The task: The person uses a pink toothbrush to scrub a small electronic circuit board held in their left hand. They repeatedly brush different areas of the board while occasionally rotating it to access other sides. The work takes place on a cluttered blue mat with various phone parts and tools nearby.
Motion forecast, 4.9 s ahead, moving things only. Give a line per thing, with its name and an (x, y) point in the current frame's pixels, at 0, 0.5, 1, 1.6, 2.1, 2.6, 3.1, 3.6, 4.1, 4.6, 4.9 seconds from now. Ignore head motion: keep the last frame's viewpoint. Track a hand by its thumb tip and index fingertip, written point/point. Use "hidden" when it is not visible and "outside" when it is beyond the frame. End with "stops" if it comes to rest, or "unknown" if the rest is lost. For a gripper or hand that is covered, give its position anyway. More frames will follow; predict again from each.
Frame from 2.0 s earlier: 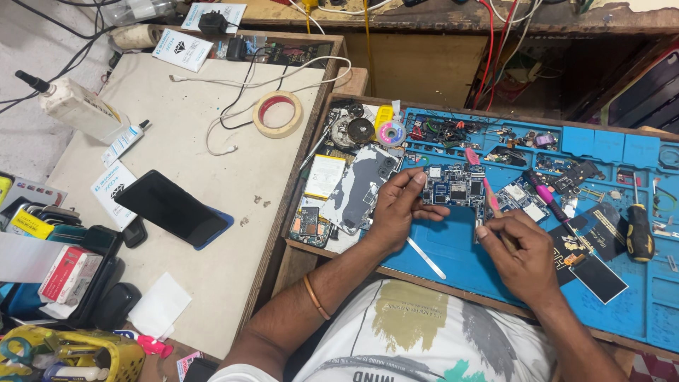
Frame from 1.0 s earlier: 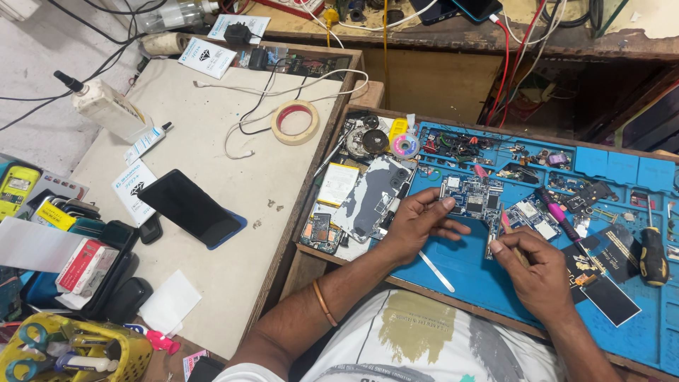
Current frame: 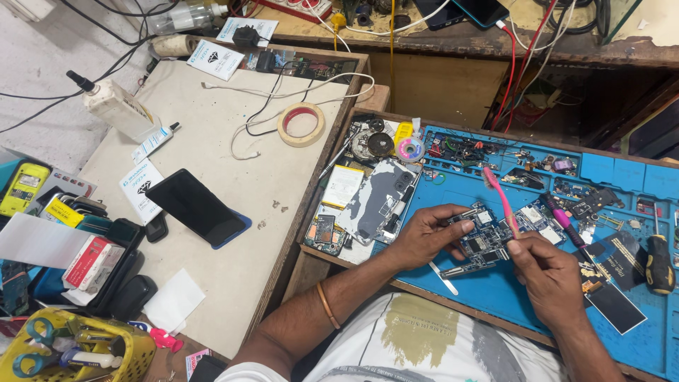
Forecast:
pink toothbrush: (507, 209) (493, 224) (494, 222) (494, 224) (495, 216) (495, 217) (502, 207) (498, 205) (497, 209) (514, 204) (527, 196)
left hand: (467, 226)/(479, 218) (468, 227)/(477, 209) (466, 228)/(475, 213) (467, 230)/(477, 217) (465, 224)/(475, 210) (467, 230)/(476, 213) (469, 232)/(475, 202) (467, 234)/(475, 205) (467, 235)/(475, 207) (468, 236)/(475, 203) (468, 231)/(478, 201)
right hand: (513, 247)/(504, 250) (497, 259)/(492, 265) (498, 258)/(492, 261) (492, 263)/(495, 271) (504, 253)/(494, 253) (492, 260)/(494, 262) (515, 245)/(505, 246) (510, 254)/(506, 249) (507, 256)/(505, 252) (516, 243)/(515, 244) (528, 236)/(522, 237)

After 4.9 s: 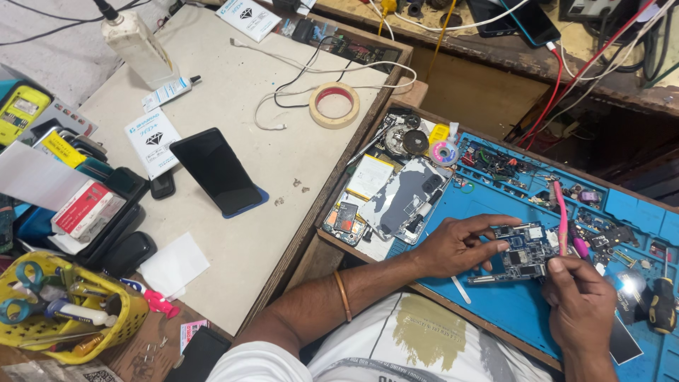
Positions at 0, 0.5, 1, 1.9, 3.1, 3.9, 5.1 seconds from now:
small blue circuit board: (523, 253) (520, 234) (524, 237) (526, 251) (521, 255) (518, 245) (515, 244)
pink toothbrush: (563, 224) (588, 219) (593, 220) (570, 227) (561, 227) (538, 224) (539, 222)
left hand: (503, 250)/(518, 221) (493, 228)/(503, 202) (496, 233)/(505, 207) (498, 227)/(504, 220) (499, 234)/(502, 239) (494, 221)/(499, 232) (491, 219)/(500, 238)
right hand: (555, 265)/(548, 264) (538, 262)/(558, 243) (549, 262)/(561, 244) (550, 269)/(551, 264) (541, 267)/(541, 265) (537, 268)/(527, 271) (539, 266)/(528, 271)

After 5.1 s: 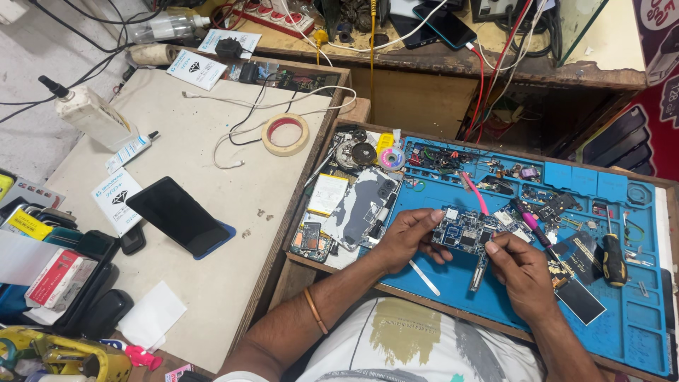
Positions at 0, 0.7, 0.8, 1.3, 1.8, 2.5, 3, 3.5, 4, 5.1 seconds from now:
small blue circuit board: (466, 231) (458, 213) (459, 214) (456, 213) (466, 225) (463, 226) (464, 225) (465, 224) (467, 230) (470, 234)
pink toothbrush: (483, 207) (471, 211) (471, 212) (471, 214) (474, 209) (473, 209) (475, 209) (476, 208) (497, 203) (490, 204)
left hand: (437, 214)/(452, 229) (428, 204)/(437, 219) (429, 205)/(438, 220) (427, 202)/(433, 215) (437, 213)/(440, 218) (433, 209)/(445, 198) (439, 215)/(449, 199) (438, 215)/(445, 201) (441, 220)/(448, 205) (447, 223)/(457, 208)
right hand: (492, 247)/(484, 254) (480, 252)/(473, 257) (480, 252)/(473, 258) (479, 255)/(473, 260) (482, 252)/(477, 262) (484, 251)/(477, 261) (486, 250)/(480, 262) (491, 247)/(479, 259) (491, 248)/(491, 237) (498, 240)/(492, 250)

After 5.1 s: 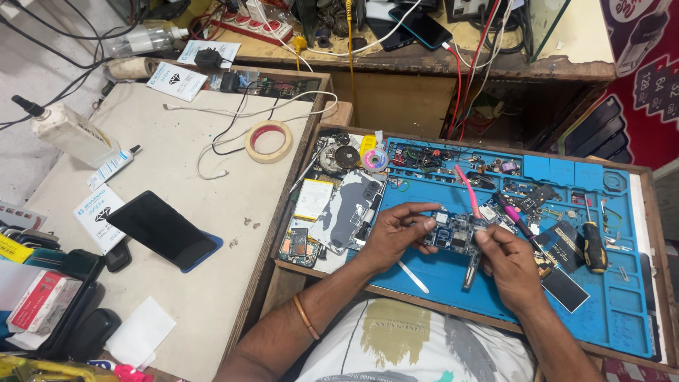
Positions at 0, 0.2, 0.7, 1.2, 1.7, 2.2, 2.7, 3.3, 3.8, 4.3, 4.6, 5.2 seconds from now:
small blue circuit board: (454, 232) (456, 236) (454, 237) (462, 234) (465, 244) (430, 229) (445, 240) stops
pink toothbrush: (473, 202) (474, 203) (473, 202) (486, 200) (490, 219) (447, 220) (467, 222) (472, 245) stops
black smartphone in dark blue case: (390, 33) (390, 33) (390, 33) (390, 33) (390, 33) (390, 33) (390, 33) (390, 33) (390, 33) (391, 28) (385, 31) (505, 121)
left hand: (429, 223)/(438, 207) (432, 227)/(441, 210) (431, 229)/(438, 211) (447, 256)/(444, 204) (454, 266)/(445, 223) (427, 244)/(417, 234) (447, 256)/(434, 253) (431, 252)/(431, 243) (414, 241)/(418, 230) (407, 245)/(414, 232) (404, 233)/(408, 219) (422, 234)/(422, 219)
right hand: (480, 236)/(475, 247) (481, 234)/(475, 247) (476, 238)/(467, 238) (487, 232)/(480, 236) (487, 254)/(495, 233) (455, 243)/(459, 237) (468, 249)/(471, 240) (449, 177)/(454, 168) (411, 56)/(419, 43) (394, 55)/(425, 32) (395, 69)/(428, 37) (489, 179)/(526, 124)

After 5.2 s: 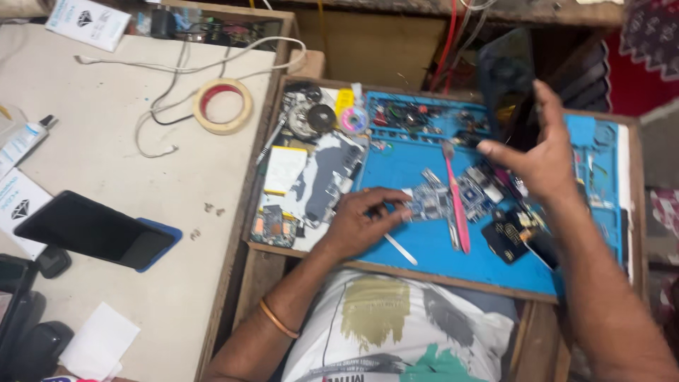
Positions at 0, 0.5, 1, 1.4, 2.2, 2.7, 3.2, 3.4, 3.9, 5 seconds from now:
black smartphone in dark blue case: (508, 90) (589, 200) (625, 188) (638, 189) (624, 193) (617, 193) (627, 195) stops
left hand: (406, 216)/(406, 199) (445, 244)/(447, 219) (438, 252)/(442, 229) (426, 251)/(429, 224) (423, 256)/(428, 221) (423, 257)/(429, 225) (425, 258)/(429, 226) (425, 258)/(430, 227) (425, 258)/(430, 232) (425, 259)/(425, 233)
right hand: (480, 150)/(523, 84) (526, 230)/(590, 173) (538, 212)/(635, 174) (547, 211)/(632, 176) (537, 206)/(634, 183) (533, 207)/(627, 179) (537, 208)/(627, 177) (540, 207)/(624, 180) (546, 202)/(621, 180) (553, 200)/(627, 178)

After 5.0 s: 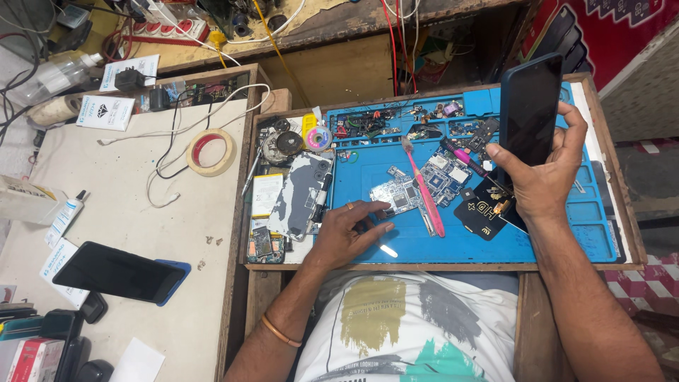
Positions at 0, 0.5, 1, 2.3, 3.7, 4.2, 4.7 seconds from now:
small blue circuit board: (398, 195) (398, 195) (398, 195) (393, 206) (369, 180) (384, 192) (388, 193)
black smartphone in dark blue case: (528, 114) (530, 114) (543, 108) outside hidden hidden hidden
left hand: (390, 230)/(386, 206) (390, 231)/(387, 206) (390, 228)/(389, 205) (393, 231)/(389, 194) (358, 196)/(351, 168) (371, 210)/(361, 173) (354, 195)/(365, 177)
right hand: (490, 146)/(548, 109) (491, 146)/(549, 109) (495, 140)/(562, 100) outside (412, 206)/(408, 165) (403, 208)/(397, 170) (410, 201)/(403, 168)

